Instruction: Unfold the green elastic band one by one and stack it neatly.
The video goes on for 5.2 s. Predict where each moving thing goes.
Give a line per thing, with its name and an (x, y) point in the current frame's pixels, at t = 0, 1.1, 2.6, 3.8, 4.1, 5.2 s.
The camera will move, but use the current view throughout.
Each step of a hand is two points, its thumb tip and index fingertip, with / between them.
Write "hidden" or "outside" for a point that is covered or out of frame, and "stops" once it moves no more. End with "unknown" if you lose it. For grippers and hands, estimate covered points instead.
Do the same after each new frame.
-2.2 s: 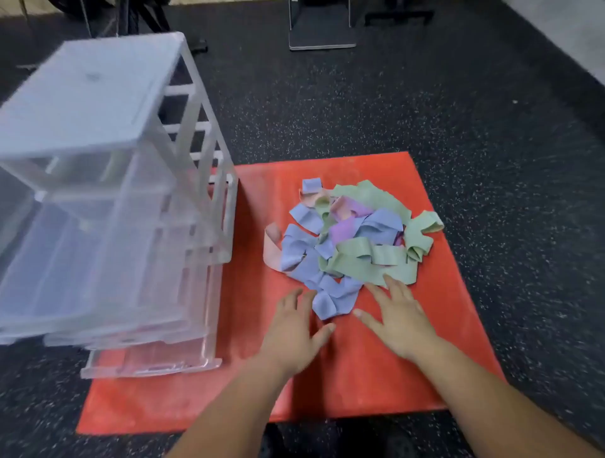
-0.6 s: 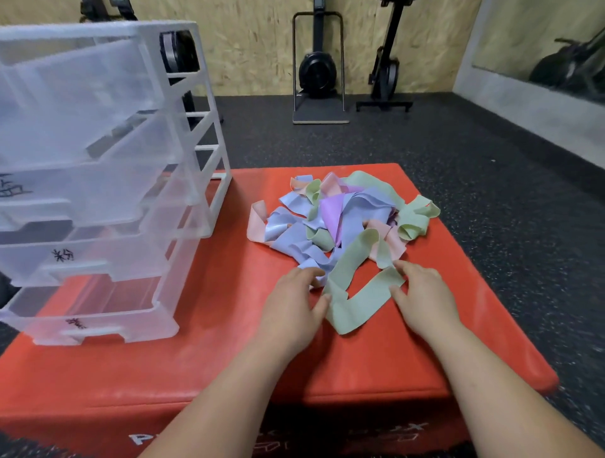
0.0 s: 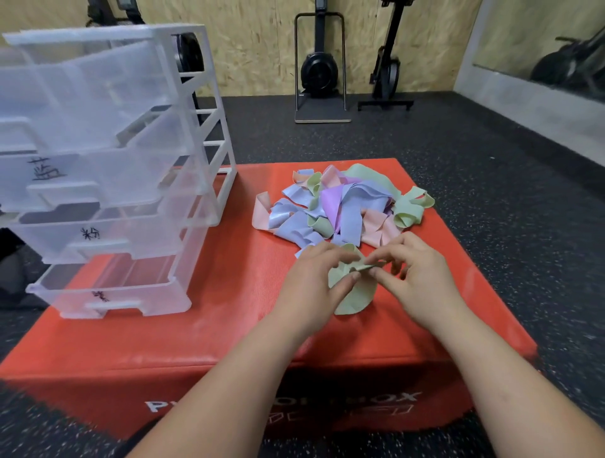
green elastic band: (353, 282) (324, 302) (345, 302) (333, 313) stops
green elastic band: (321, 227) (321, 227) (321, 227) (321, 227) (321, 227) (343, 250)
left hand: (357, 273)/(358, 259) (309, 292)/(313, 269) (341, 298)/(345, 291) (264, 306)/(258, 284) (272, 276)/(268, 261) (308, 260)/(309, 246)
right hand: (368, 274)/(365, 262) (347, 305)/(337, 297) (361, 281)/(359, 249) (403, 309)/(394, 291) (352, 257)/(347, 242) (369, 251)/(364, 231)

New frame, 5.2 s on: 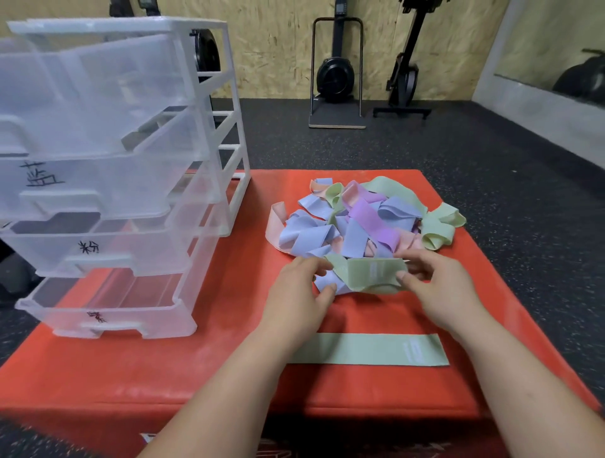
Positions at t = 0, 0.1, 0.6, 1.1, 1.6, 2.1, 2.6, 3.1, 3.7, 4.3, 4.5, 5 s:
green elastic band: (369, 274) (369, 275) (371, 287) (379, 275) (390, 274) (371, 318) (354, 338) (358, 348) (354, 347) (353, 349) (361, 349) (361, 349)
left hand: (330, 285)/(332, 269) (345, 286)/(340, 264) (348, 274)/(352, 274) (361, 255)/(356, 254) (352, 304)/(340, 306) (304, 315)/(298, 309) (274, 325)/(271, 313) (282, 349)/(283, 321) (270, 367)/(280, 323) (286, 363)/(283, 318) (307, 366)/(305, 319) (348, 294)/(347, 270)
right hand: (399, 278)/(394, 256) (397, 282)/(392, 264) (391, 295)/(394, 282) (370, 265)/(376, 256) (429, 259)/(443, 234) (454, 311)/(461, 291) (428, 334)/(437, 316) (444, 374)/(435, 333) (442, 375)/(429, 339) (430, 370)/(420, 330) (413, 358)/(412, 316) (423, 266)/(432, 248)

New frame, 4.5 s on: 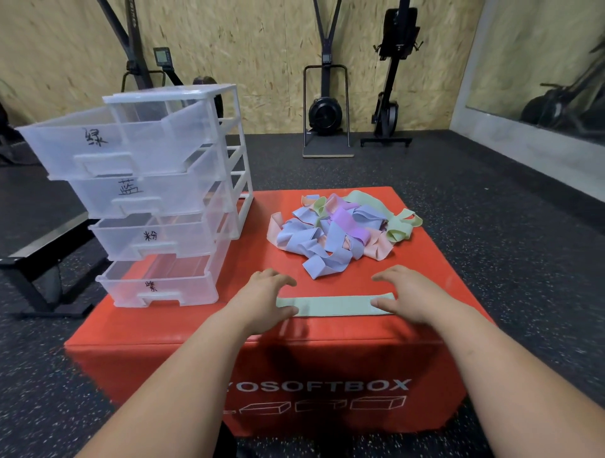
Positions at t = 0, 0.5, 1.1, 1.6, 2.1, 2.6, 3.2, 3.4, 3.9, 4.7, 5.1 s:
green elastic band: (403, 225) (403, 225) (389, 207) (342, 255) (352, 248) (353, 246) (330, 253) (329, 253) (323, 237) (329, 229) (333, 235)
left hand: (297, 307)/(296, 280) (326, 265)/(326, 251) (328, 255)/(330, 244) (314, 271)/(312, 256) (328, 257)/(325, 243) (349, 251)/(346, 243) (318, 229)/(323, 227) (313, 229)/(315, 227) (307, 216)/(308, 214) (294, 221)/(294, 213) (293, 229)/(296, 224)
right hand: (370, 302)/(371, 278) (382, 248)/(390, 237) (383, 216)/(385, 210) (370, 252)/(368, 243) (374, 237)/(380, 216) (355, 230)/(360, 220) (337, 241)/(336, 222) (343, 233)/(339, 227) (322, 228)/(326, 224) (348, 247)/(348, 224) (372, 248)/(360, 226)

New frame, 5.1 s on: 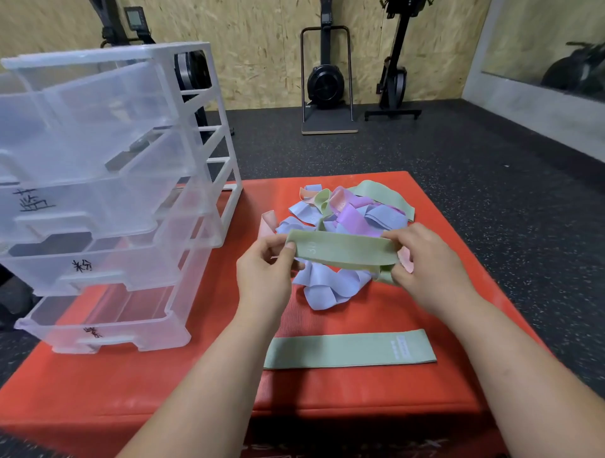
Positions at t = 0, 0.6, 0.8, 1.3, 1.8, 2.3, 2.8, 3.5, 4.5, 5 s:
green elastic band: (342, 249) (342, 252) (347, 256) (349, 280) (349, 301) (353, 288) (345, 321) (340, 349) stops
left hand: (287, 247)/(292, 240) (277, 252)/(279, 247) (276, 251)/(277, 245) (276, 275)/(280, 260) (283, 282)/(286, 282) (281, 272)/(281, 275) (263, 306)/(264, 309) (255, 330)/(250, 324) (266, 371)/(270, 327) (272, 370)/(276, 319)
right hand: (398, 271)/(380, 240) (397, 265)/(390, 243) (417, 260)/(402, 239) (423, 280)/(404, 260) (413, 321)/(402, 289) (434, 289)/(429, 286) (437, 317)/(431, 300) (421, 340)/(418, 334) (425, 370)/(410, 335) (425, 371)/(408, 334)

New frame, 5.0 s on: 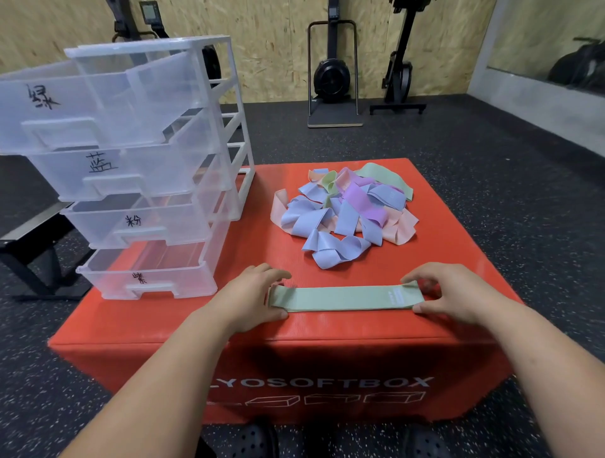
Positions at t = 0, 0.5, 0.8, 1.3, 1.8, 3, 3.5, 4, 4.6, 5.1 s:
green elastic band: (328, 181) (328, 181) (328, 181) (329, 181) (343, 157) (345, 231) (326, 218) (314, 217) (338, 217) (359, 240)
left hand: (287, 312)/(291, 272) (306, 273)/(300, 248) (309, 242)/(300, 218) (312, 232)/(304, 214) (312, 229)/(303, 213) (314, 237)/(313, 226) (318, 246)/(313, 223) (293, 238)/(298, 212) (317, 228)/(311, 214) (356, 239)/(360, 225)
right hand: (415, 314)/(402, 286) (390, 280)/(388, 263) (354, 238)/(353, 219) (340, 200)/(332, 200) (355, 133)/(352, 132) (351, 243)/(347, 226) (339, 229)/(324, 222) (321, 234)/(316, 215) (354, 215)/(348, 190) (372, 243)/(369, 226)

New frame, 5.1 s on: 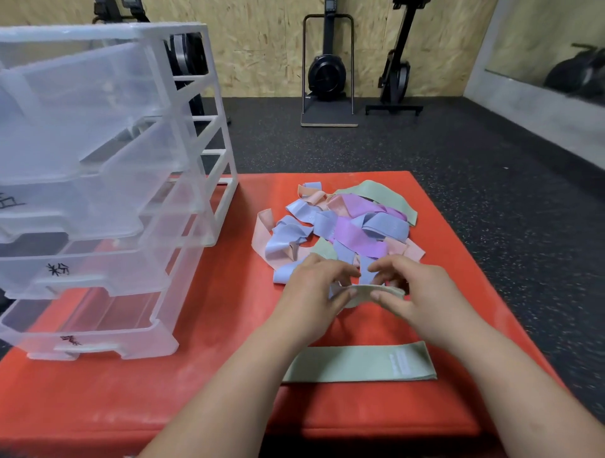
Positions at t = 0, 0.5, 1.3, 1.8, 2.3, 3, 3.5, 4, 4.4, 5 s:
green elastic band: (357, 291) (381, 257) (341, 334) (343, 353) (338, 356) (340, 357) (350, 361) stops
green elastic band: (381, 194) (381, 194) (381, 194) (381, 194) (381, 194) (381, 194) (381, 194) (361, 189) (367, 175) (359, 223)
left hand: (353, 289)/(359, 272) (315, 263)/(315, 264) (257, 333)/(258, 321) (260, 347)/(269, 329) (259, 385)/(270, 332) (271, 385)/(275, 330) (313, 298)/(310, 268) (336, 273)/(331, 253) (331, 271)/(329, 253) (319, 279)/(317, 259)
right hand: (374, 297)/(371, 277) (425, 262)/(426, 251) (426, 333)/(430, 316) (414, 354)/(414, 336) (419, 388)/(402, 346) (416, 389)/(399, 345) (377, 292)/(380, 266) (360, 204)/(364, 194) (372, 178)/(373, 176) (383, 212)/(373, 213)

